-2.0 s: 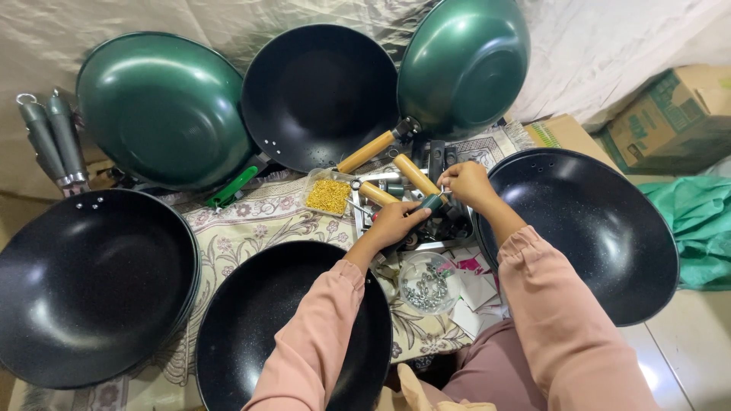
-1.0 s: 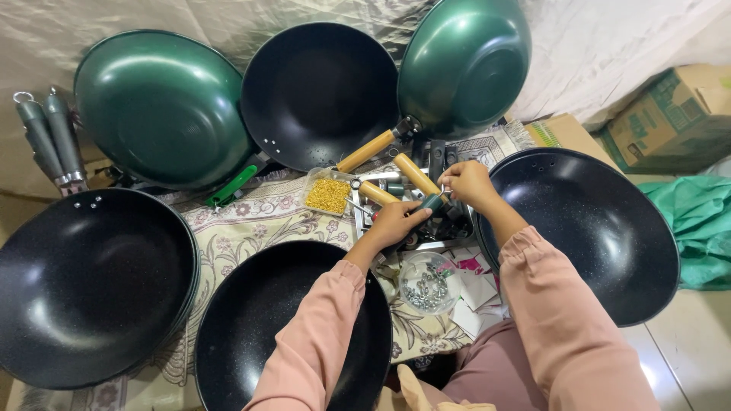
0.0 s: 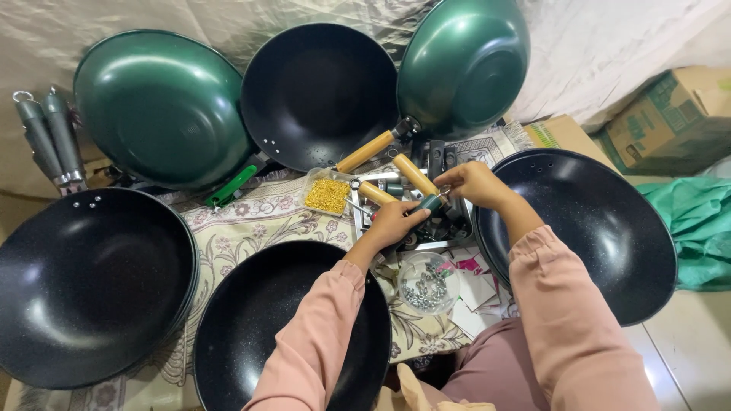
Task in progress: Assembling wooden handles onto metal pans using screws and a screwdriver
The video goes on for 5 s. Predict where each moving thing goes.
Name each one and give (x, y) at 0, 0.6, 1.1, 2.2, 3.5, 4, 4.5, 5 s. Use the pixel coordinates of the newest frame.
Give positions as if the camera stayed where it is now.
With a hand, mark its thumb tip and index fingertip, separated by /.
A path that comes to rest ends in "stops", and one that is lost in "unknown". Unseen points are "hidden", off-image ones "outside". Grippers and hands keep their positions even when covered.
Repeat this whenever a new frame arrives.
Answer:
right hand: (454, 198)/(436, 182) (442, 185)/(441, 184) (450, 194)/(439, 184) (445, 190)/(438, 187) (443, 188)/(442, 185) (447, 192)/(444, 187) (443, 182)/(441, 181) (457, 190)/(438, 182)

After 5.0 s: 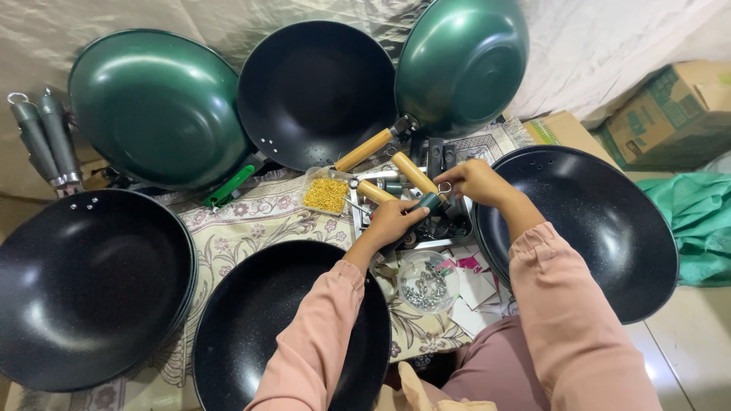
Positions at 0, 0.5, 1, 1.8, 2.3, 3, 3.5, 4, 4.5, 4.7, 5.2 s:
right hand: (456, 188)/(438, 180) (451, 191)/(441, 182) (440, 186)/(442, 185) (447, 185)/(442, 184) (442, 183)/(444, 186) (440, 184)/(441, 187) (439, 188)/(440, 186) (446, 191)/(442, 186) (444, 186)/(445, 188) (454, 193)/(441, 187) (438, 188)/(439, 185)

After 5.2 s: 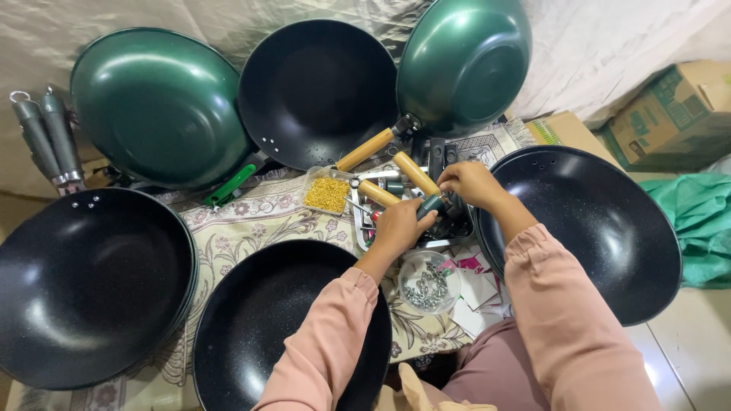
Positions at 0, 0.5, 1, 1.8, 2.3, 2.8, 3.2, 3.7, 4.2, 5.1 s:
right hand: (440, 188)/(440, 185) (452, 201)/(447, 189) (440, 189)/(440, 185) (442, 189)/(443, 189) (442, 190)/(445, 189) (444, 190)/(444, 190) (446, 190)/(444, 187) (444, 190)/(442, 188) (441, 190)/(444, 186) (449, 200)/(444, 194)

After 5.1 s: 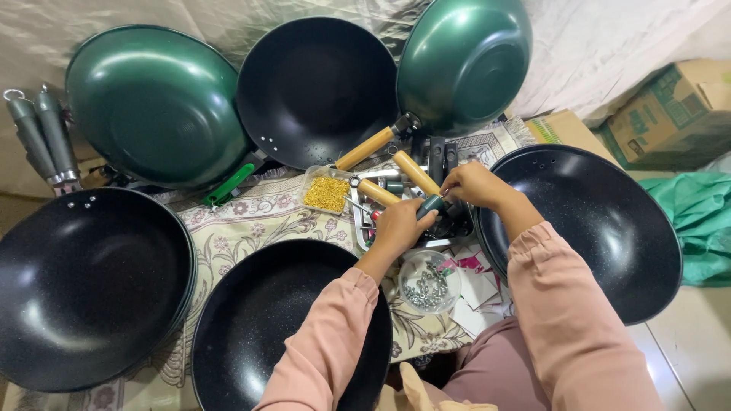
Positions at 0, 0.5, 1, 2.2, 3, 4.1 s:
right hand: (449, 199)/(444, 193) (440, 189)/(441, 186) (455, 197)/(441, 188) (440, 187)/(440, 184) (451, 190)/(445, 187) (439, 188)/(438, 186)

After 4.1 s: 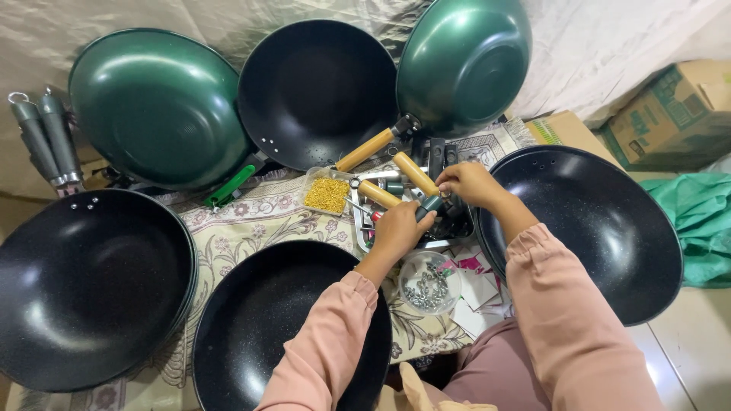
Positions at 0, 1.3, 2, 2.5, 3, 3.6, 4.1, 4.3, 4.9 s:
right hand: (439, 188)/(439, 187) (441, 190)/(441, 186) (444, 193)/(443, 187) (447, 190)/(446, 185) (455, 189)/(448, 188) (452, 193)/(443, 183) (445, 185)/(438, 185) (443, 187)/(445, 185) (453, 195)/(447, 190)

